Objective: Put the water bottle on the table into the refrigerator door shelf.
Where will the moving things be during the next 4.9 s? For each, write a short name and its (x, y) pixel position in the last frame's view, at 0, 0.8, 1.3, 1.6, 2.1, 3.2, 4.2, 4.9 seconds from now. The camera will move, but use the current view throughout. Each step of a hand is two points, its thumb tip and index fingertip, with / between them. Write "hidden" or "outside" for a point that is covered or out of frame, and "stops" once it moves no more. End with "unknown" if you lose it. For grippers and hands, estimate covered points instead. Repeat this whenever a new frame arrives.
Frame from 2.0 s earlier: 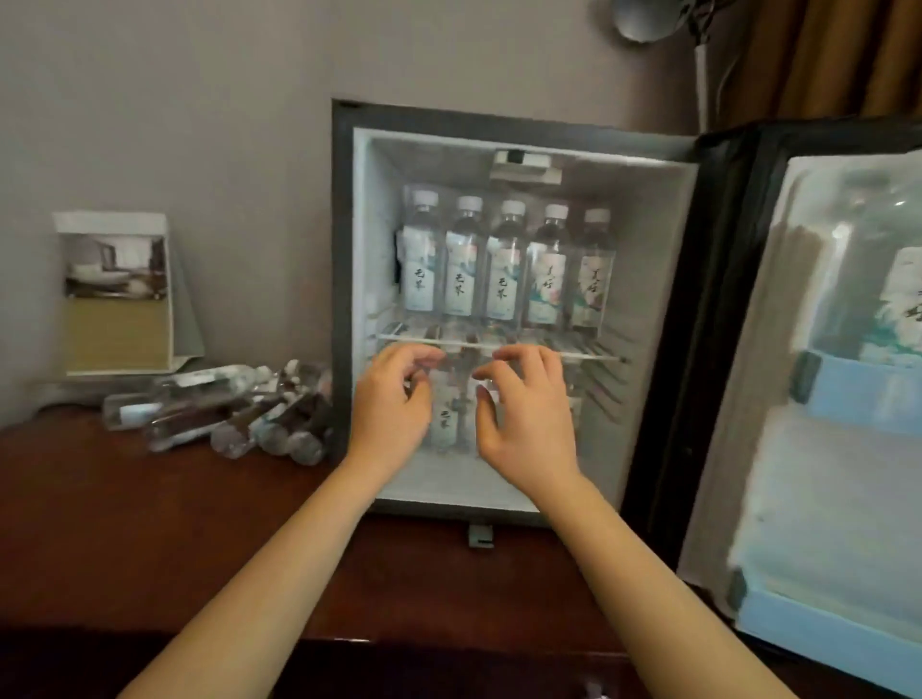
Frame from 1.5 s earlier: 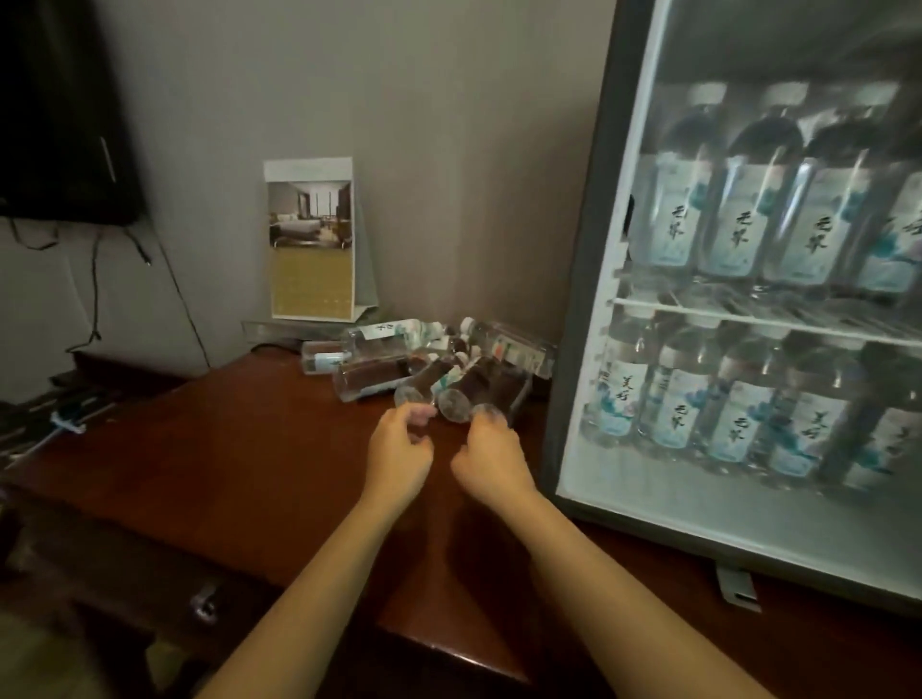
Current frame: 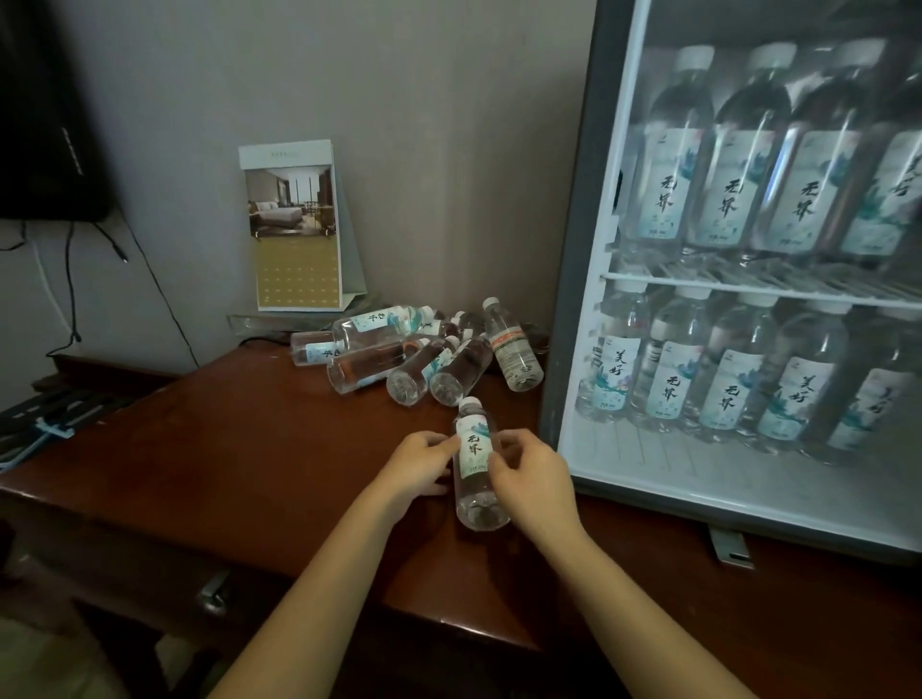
clear water bottle with white cap: (477, 464) (489, 497) (835, 489) outside hidden hidden hidden hidden
left hand: (461, 435)/(460, 440) (482, 546)/(475, 449) (775, 541)/(747, 382) outside unknown
right hand: (488, 452)/(491, 433) (482, 560)/(492, 451) (759, 559)/(822, 395) outside unknown

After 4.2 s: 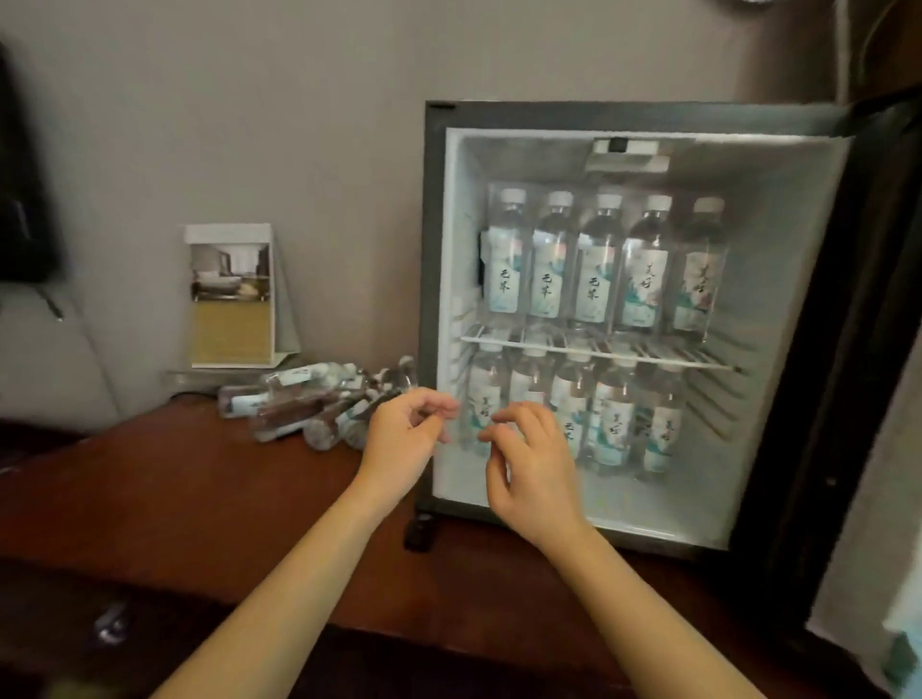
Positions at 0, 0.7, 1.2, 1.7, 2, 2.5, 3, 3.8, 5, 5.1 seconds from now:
clear water bottle with white cap: (367, 419) (371, 408) (373, 418) (349, 449) (331, 464) (315, 458) (366, 502) outside outside outside
left hand: (432, 420)/(459, 409) (327, 442)/(341, 425) (313, 442)/(328, 428) (326, 434)/(340, 430) (327, 423)/(331, 422) (328, 420)/(326, 409) (387, 459)/(377, 437) unknown
right hand: (499, 446)/(487, 443) (358, 410)/(390, 406) (358, 412)/(370, 400) (336, 449)/(334, 442) (322, 473)/(312, 456) (293, 509)/(331, 450) (337, 562)/(379, 518) outside outside outside

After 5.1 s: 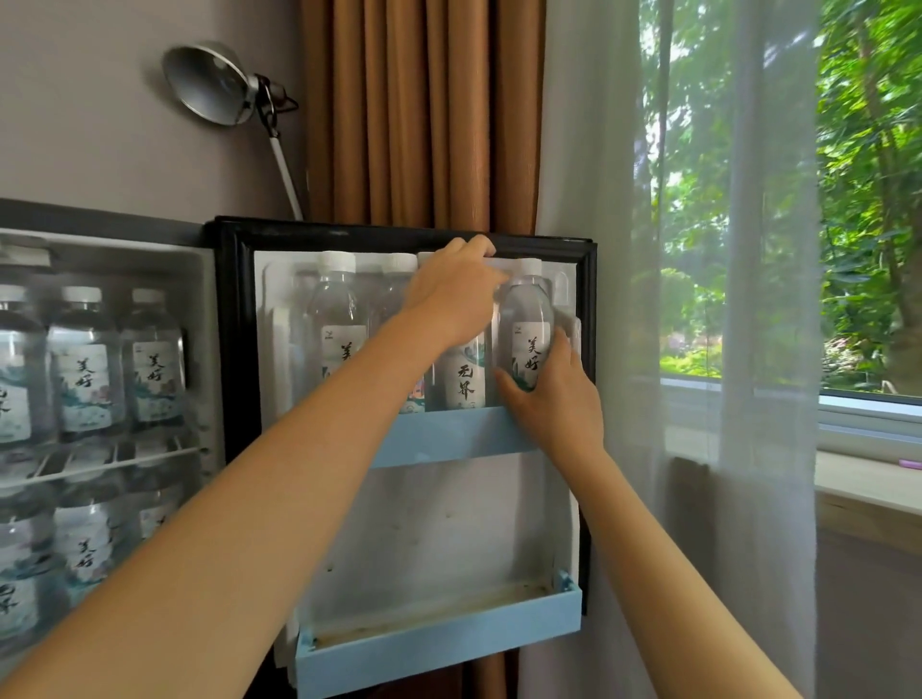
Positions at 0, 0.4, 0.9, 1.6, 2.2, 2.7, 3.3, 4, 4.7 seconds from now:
clear water bottle with white cap: outside outside outside outside outside outside outside outside (342, 501)
left hand: (479, 281)/(510, 257) (437, 286)/(477, 251) (135, 411)/(178, 383) outside outside outside unknown
right hand: (498, 370)/(552, 323) (502, 371)/(560, 317) (215, 432)/(215, 408) outside outside outside outside outside (302, 581)/(352, 447)

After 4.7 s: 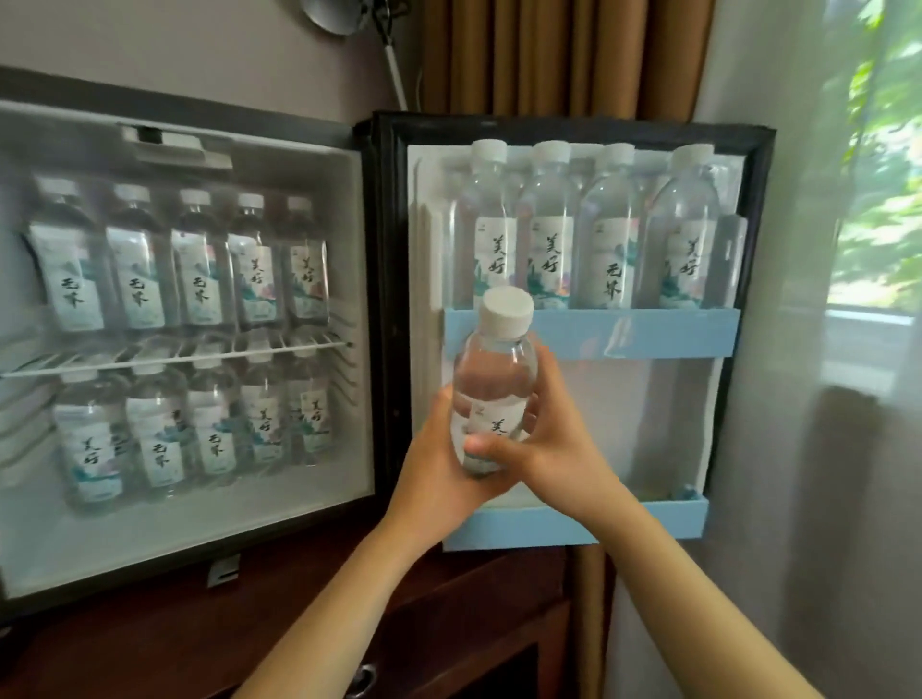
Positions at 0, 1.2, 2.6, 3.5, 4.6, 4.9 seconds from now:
clear water bottle with white cap: (494, 382) (478, 437) hidden hidden hidden hidden
left hand: (528, 465)/(487, 384) (487, 475)/(456, 397) outside/(5, 540) outside outside outside
right hand: (463, 444)/(501, 336) (455, 461)/(485, 409) (55, 567)/(37, 569) outside outside outside

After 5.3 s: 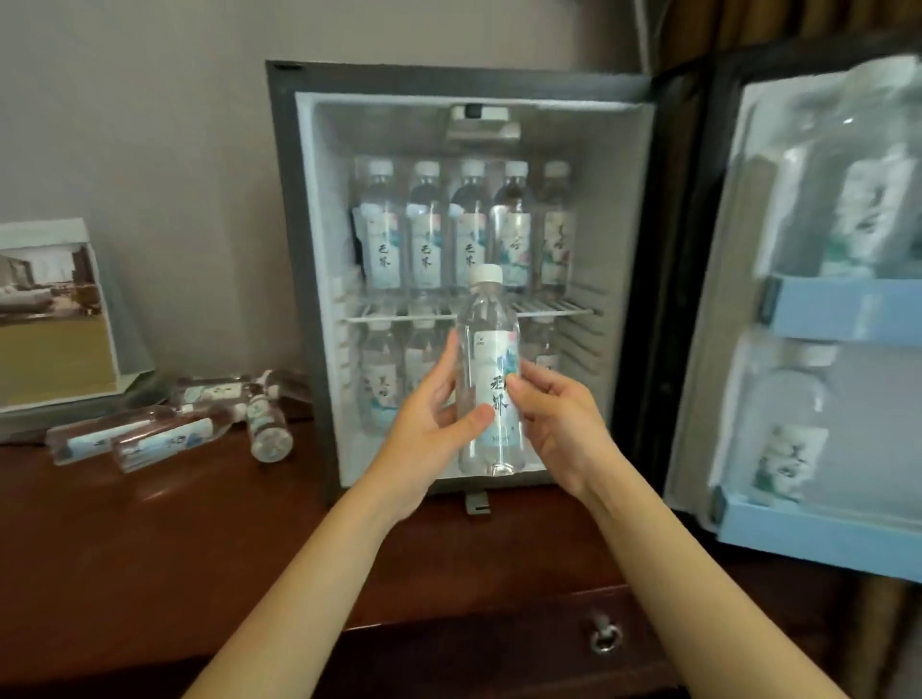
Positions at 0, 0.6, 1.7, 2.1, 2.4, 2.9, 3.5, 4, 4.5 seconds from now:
clear water bottle with white cap: (785, 437) (785, 437) (785, 437) (796, 435) (785, 433) (806, 441) (787, 430) stops
clear water bottle with white cap: (490, 372) outside (877, 443) (873, 444) (872, 444) (869, 446) (865, 445) (896, 456) (896, 456)
left hand: (495, 411)/(460, 330) outside/(865, 348) (795, 421)/(821, 390) (807, 385)/(774, 341) (841, 418)/(759, 339) (851, 382)/(797, 417) (787, 363)/(783, 424) (662, 403)/(669, 409) (354, 466)/(362, 467)
right hand: (499, 385)/(483, 363) (921, 444)/(870, 383) (858, 460)/(867, 402) (844, 469)/(866, 411) (841, 476)/(860, 417) (843, 474)/(865, 415) (864, 446)/(861, 413) (808, 421)/(786, 427) (400, 461)/(398, 469)

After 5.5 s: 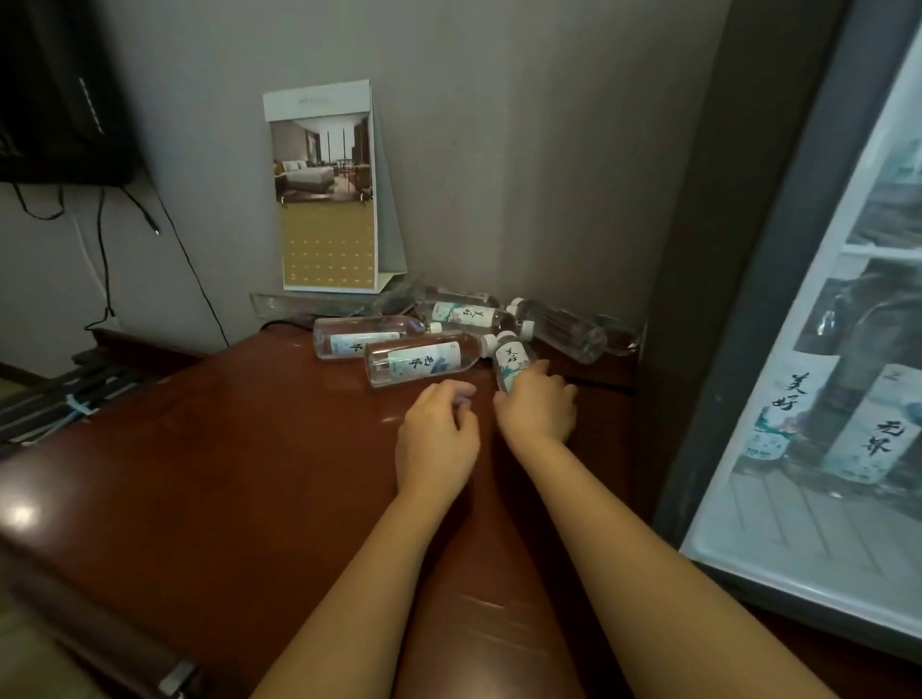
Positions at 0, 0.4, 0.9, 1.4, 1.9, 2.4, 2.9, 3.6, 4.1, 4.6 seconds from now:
clear water bottle with white cap: (516, 369) (488, 423) (494, 492) (643, 657) hidden hidden hidden hidden hidden hidden
left hand: (460, 405)/(471, 387) (452, 414)/(461, 405) (468, 446)/(459, 436) (631, 617)/(594, 517) unknown
right hand: (502, 390)/(551, 363) (483, 447)/(530, 389) (489, 563)/(542, 466) outside/(645, 650) unknown

